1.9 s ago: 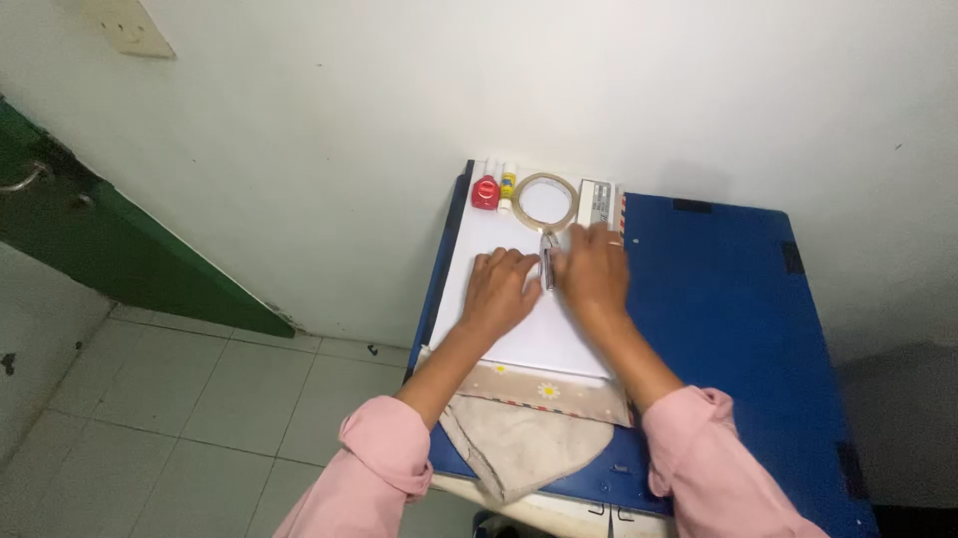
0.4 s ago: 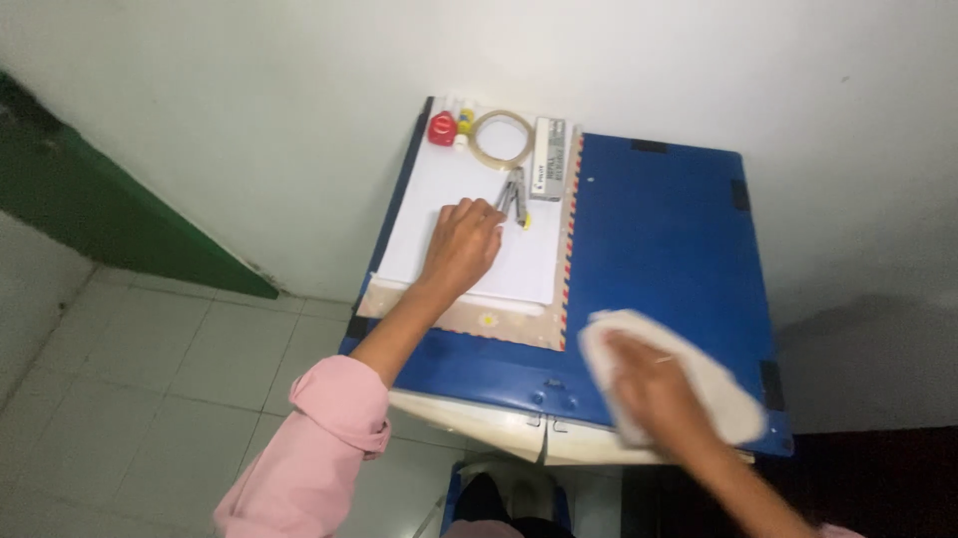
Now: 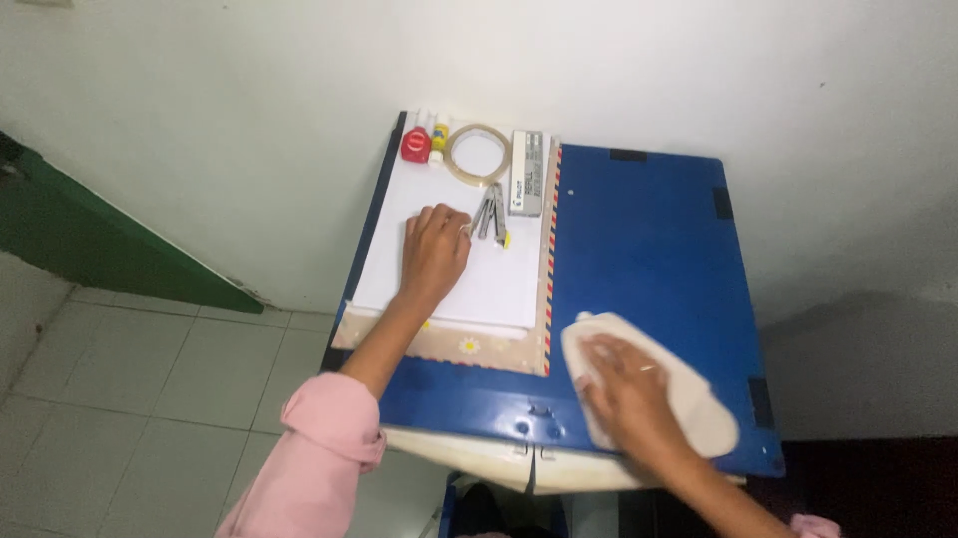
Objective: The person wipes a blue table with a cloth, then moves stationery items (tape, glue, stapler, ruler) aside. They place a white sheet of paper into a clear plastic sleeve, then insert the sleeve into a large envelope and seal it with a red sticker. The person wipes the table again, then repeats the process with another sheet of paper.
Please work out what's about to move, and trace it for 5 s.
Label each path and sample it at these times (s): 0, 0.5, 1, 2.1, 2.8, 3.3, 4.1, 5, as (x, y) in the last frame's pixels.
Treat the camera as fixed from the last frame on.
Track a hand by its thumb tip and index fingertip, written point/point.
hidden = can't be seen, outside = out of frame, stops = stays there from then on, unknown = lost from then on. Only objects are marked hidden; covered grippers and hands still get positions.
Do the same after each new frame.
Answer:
beige cloth: (651, 384) (625, 207) (716, 222) (746, 383) (437, 379) (732, 381) (547, 403) (547, 403)
Pilot refill box: (525, 173) (525, 173) (525, 173) (525, 173) (525, 173) (525, 173) (524, 168) (697, 164)
left hand: (460, 236)/(468, 224) (453, 234)/(459, 226) (458, 233)/(464, 227) (450, 237)/(458, 232) (407, 237)/(422, 227) (435, 234)/(451, 226) (444, 206)/(448, 202) (444, 204)/(450, 203)
right hand: (583, 382)/(580, 345) (571, 199)/(565, 170) (673, 192)/(693, 172) (693, 357)/(721, 322) (386, 415)/(360, 388) (722, 376)/(716, 339) (515, 180)/(547, 150) (679, 183)/(708, 172)

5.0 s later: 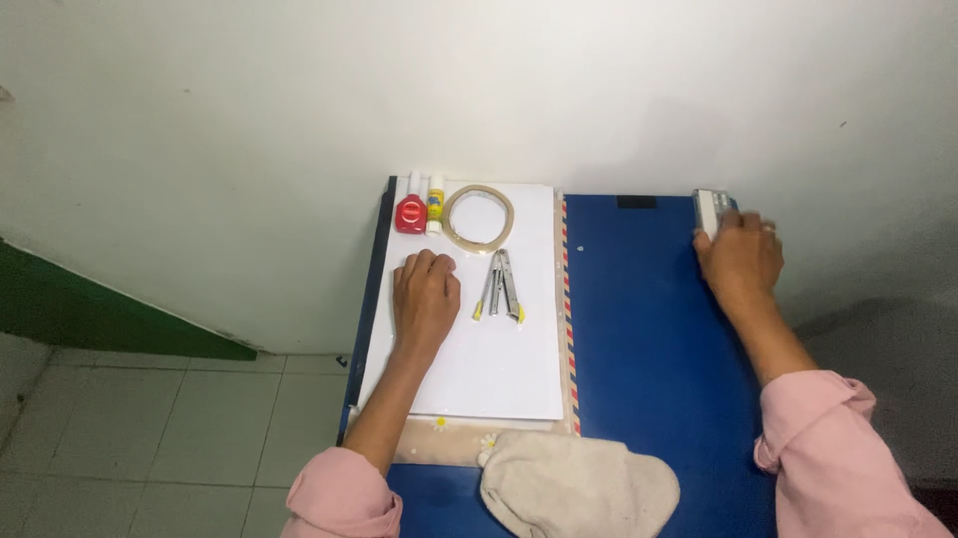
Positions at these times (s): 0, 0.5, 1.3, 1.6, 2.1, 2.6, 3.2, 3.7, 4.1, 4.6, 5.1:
Pilot refill box: (716, 214) (715, 234) (710, 220) (720, 235) stops
roll of tape: (477, 217) (492, 213) (658, 220) stops
yellow glue stick: (436, 205) (436, 205) (436, 205) (607, 208) (620, 178) (620, 179) (594, 237) (594, 237) (594, 237) (594, 237) (613, 240)
red correction fluid bottle: (410, 212) (410, 212) (410, 212) (410, 212) (410, 212) (410, 212) (409, 216) (571, 186) (584, 195) (596, 204) (595, 192)
left hand: (445, 274)/(451, 272) (440, 274)/(447, 272) (442, 274)/(447, 266) (440, 275)/(447, 273) (441, 274)/(447, 271) (441, 273)/(448, 271) (417, 268)/(419, 264) (453, 266)/(449, 255) (566, 212)/(566, 190) (585, 221)/(594, 198) (587, 202)/(587, 186)
right hand: (695, 230)/(724, 216) (528, 239)/(513, 239) (696, 250)/(716, 219) (596, 216)/(615, 199) (636, 165)/(648, 155) (638, 176)/(656, 151) (415, 197)/(413, 189) (589, 172)/(585, 164) (597, 195)/(594, 163) (604, 225)/(593, 207) (614, 260)/(593, 255)

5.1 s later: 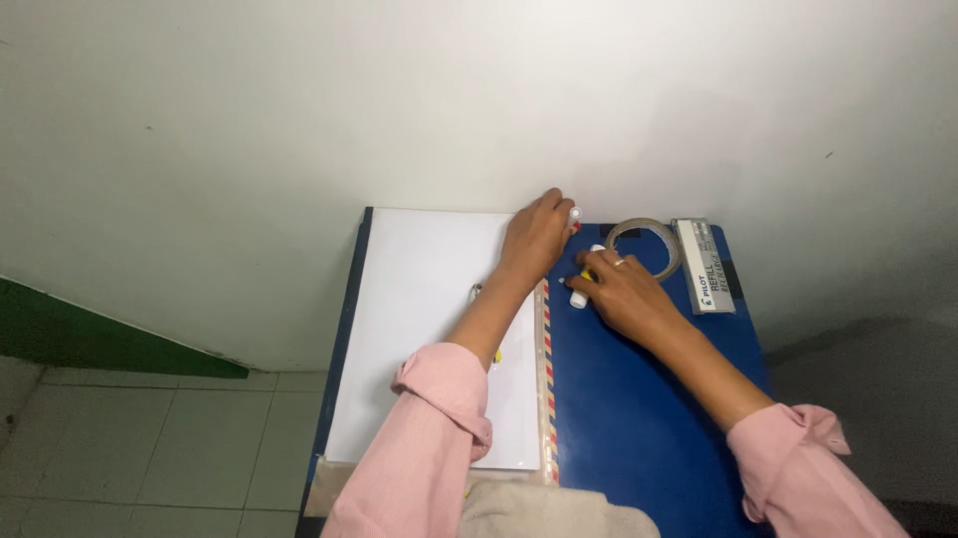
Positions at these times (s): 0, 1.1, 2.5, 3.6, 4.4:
yellow glue stick: (588, 276) (609, 210) stops
white paper sheets: (442, 326) (442, 326) (442, 326) (651, 280) (532, 368)
left hand: (568, 230)/(569, 213) (563, 218)/(571, 202) (435, 306)/(439, 302) (427, 335)/(432, 321) (437, 350)/(439, 343)
right hand: (597, 289)/(574, 284) (606, 223)/(626, 202) (561, 314)/(580, 307) (762, 257)/(752, 262) (607, 358)/(605, 343)

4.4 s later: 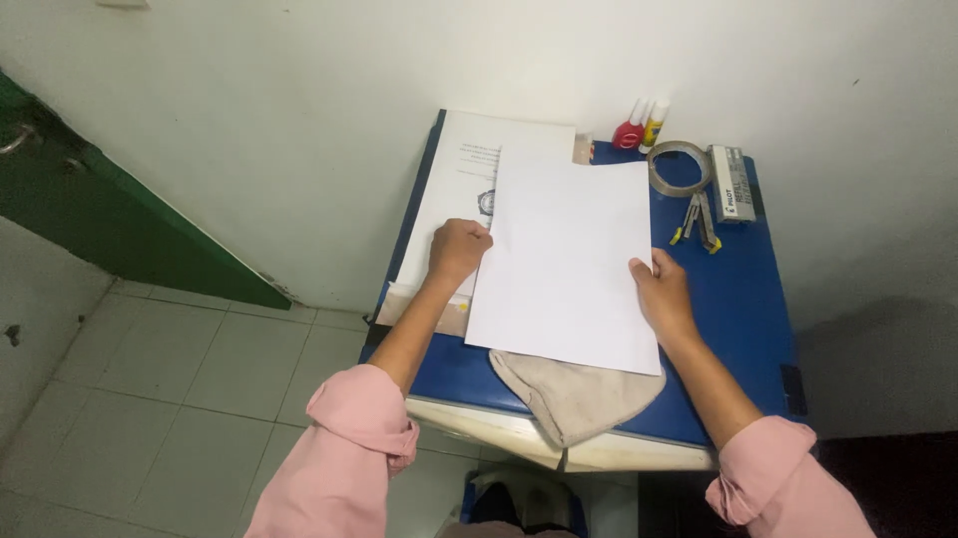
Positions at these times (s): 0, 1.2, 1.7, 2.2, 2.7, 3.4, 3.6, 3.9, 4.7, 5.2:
white paper sheets: (569, 262) (566, 261) (615, 231) (584, 249) (561, 253) (588, 126) (596, 107) (590, 130) (714, 186) (657, 202)
bound report with black spine: (472, 187) (472, 187) (472, 187) (472, 187) (472, 187) (472, 187) (472, 187) (472, 187) (490, 208) (484, 208)
left hand: (488, 238)/(489, 235) (489, 233)/(488, 230) (481, 232)/(477, 227) (482, 227)/(485, 229) (479, 216)/(473, 218) (512, 167)/(486, 145) (490, 151)/(476, 135) (497, 202)/(488, 189) (487, 265)/(494, 262) (442, 227)/(445, 235)
right hand: (637, 259)/(636, 250) (642, 266)/(655, 248) (760, 219)/(766, 209) (711, 234)/(708, 236) (646, 254)/(653, 246) (647, 159)/(691, 135) (653, 148)/(709, 124) (635, 214)/(646, 195) (794, 271)/(795, 262) (738, 277)/(739, 269)

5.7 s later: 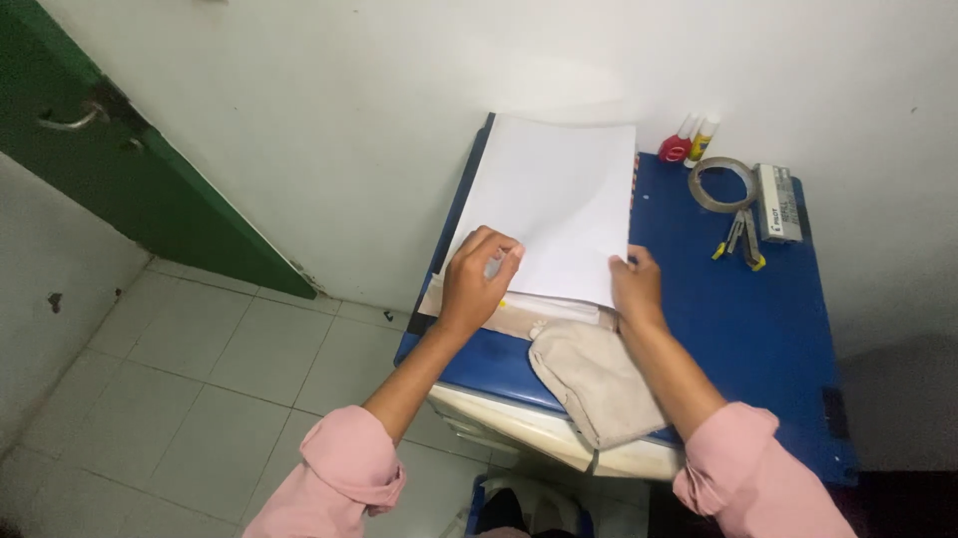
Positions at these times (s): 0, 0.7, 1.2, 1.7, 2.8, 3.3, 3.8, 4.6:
white paper sheets: (551, 209) (546, 196) (535, 184) (547, 175) (762, 253) (753, 238) stops
bound report with black spine: (476, 167) (478, 170) (518, 302) (526, 269) (642, 256) (652, 207) (652, 207) hidden
daisy-print plastic sleeve with paper: (512, 318) (512, 318) (512, 318) (512, 318) (512, 318) (512, 318) (539, 228) (610, 255)
left hand: (520, 251)/(519, 256) (463, 236)/(450, 240) (463, 221)/(453, 235) (476, 191)/(476, 202) (637, 297)/(626, 287) (481, 256)/(469, 243) (467, 261)/(445, 242) (506, 250)/(503, 247)
right hand: (615, 257)/(619, 246) (603, 262)/(608, 248) (608, 262)/(614, 252) (604, 243)/(606, 250) (816, 330)/(853, 329) (620, 274)/(626, 267) (614, 247)/(623, 250) (697, 267)/(705, 213)

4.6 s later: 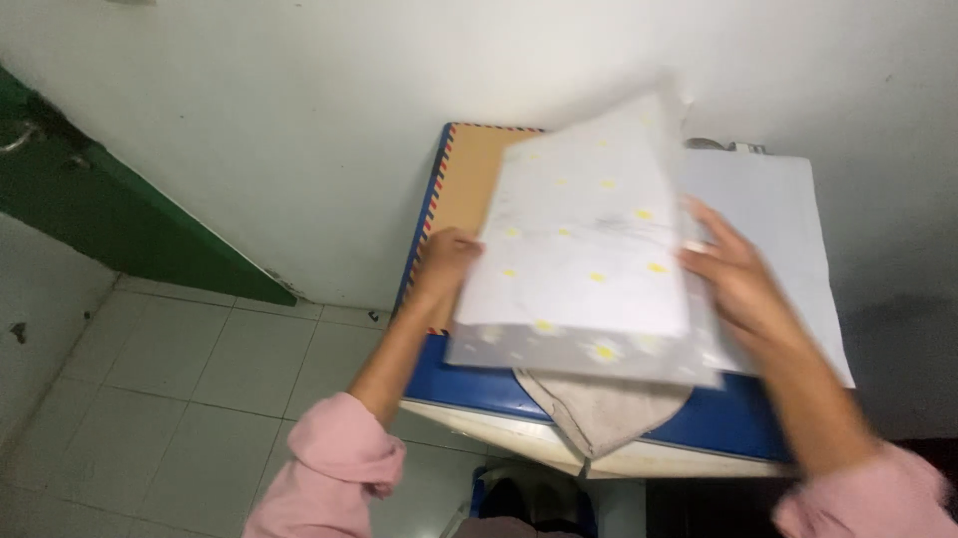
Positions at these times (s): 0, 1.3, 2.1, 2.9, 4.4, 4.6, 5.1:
daisy-print plastic sleeve with paper: (587, 254) (785, 294) stops
brown airmail envelope: (467, 187) (505, 241) (604, 242) (586, 258) stops
left hand: (482, 249)/(479, 246) (424, 238)/(410, 235) (568, 302)/(563, 310) (634, 319)/(632, 293) (626, 320)/(628, 303) stops
right hand: (676, 259)/(681, 201) (593, 275)/(599, 272) (789, 235)/(763, 229) (693, 283)/(686, 284) (643, 223)/(629, 222) (668, 247)/(664, 249) (706, 289)/(713, 292)

